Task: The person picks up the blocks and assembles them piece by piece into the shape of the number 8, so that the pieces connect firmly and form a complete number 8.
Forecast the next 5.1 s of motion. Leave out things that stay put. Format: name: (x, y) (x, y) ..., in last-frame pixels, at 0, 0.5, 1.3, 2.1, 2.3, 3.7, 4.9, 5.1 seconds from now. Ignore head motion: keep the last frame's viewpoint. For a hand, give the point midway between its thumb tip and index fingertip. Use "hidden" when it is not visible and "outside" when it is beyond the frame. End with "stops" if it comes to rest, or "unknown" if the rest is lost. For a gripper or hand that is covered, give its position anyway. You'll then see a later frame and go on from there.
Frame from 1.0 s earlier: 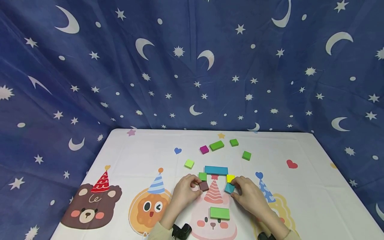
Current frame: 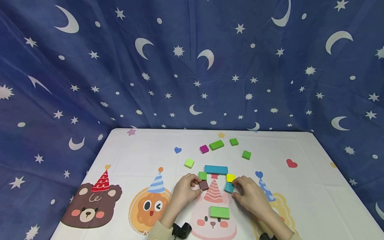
long light green rectangular block: (220, 212) (220, 212) (220, 212) (219, 212) (219, 212) (219, 212) (219, 199) (218, 197)
right hand: (231, 190) (230, 194) (223, 208) (222, 213) (222, 214) (221, 213) (222, 201) (221, 199)

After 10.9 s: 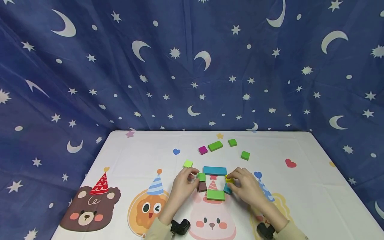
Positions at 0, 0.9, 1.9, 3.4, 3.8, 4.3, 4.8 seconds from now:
left hand: (198, 176) (205, 169) (207, 168) stops
right hand: (226, 182) (236, 172) (245, 162) (249, 154) stops

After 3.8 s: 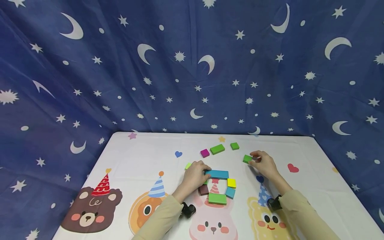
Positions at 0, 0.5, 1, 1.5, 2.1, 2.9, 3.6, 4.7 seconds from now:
small green square block: (247, 159) (247, 159) (247, 159) (247, 159) (247, 159) (245, 158) (240, 159) (232, 164)
right hand: (249, 159) (250, 159) (249, 159) (249, 159) (249, 159) (247, 158) (242, 158) (234, 163)

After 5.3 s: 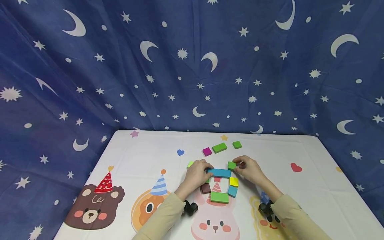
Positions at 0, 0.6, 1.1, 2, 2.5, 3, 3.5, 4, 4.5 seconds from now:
left hand: (212, 171) (213, 171) (212, 171) (212, 169) (208, 169) (201, 167) (193, 165) stops

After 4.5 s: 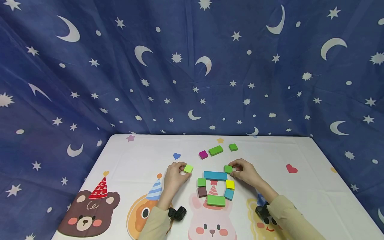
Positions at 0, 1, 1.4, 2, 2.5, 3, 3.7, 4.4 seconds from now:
small lime square block: (188, 169) (188, 169) (189, 168) (194, 167) (198, 166) (202, 167) stops
left hand: (188, 170) (187, 170) (187, 170) (192, 168) (195, 167) (199, 167) stops

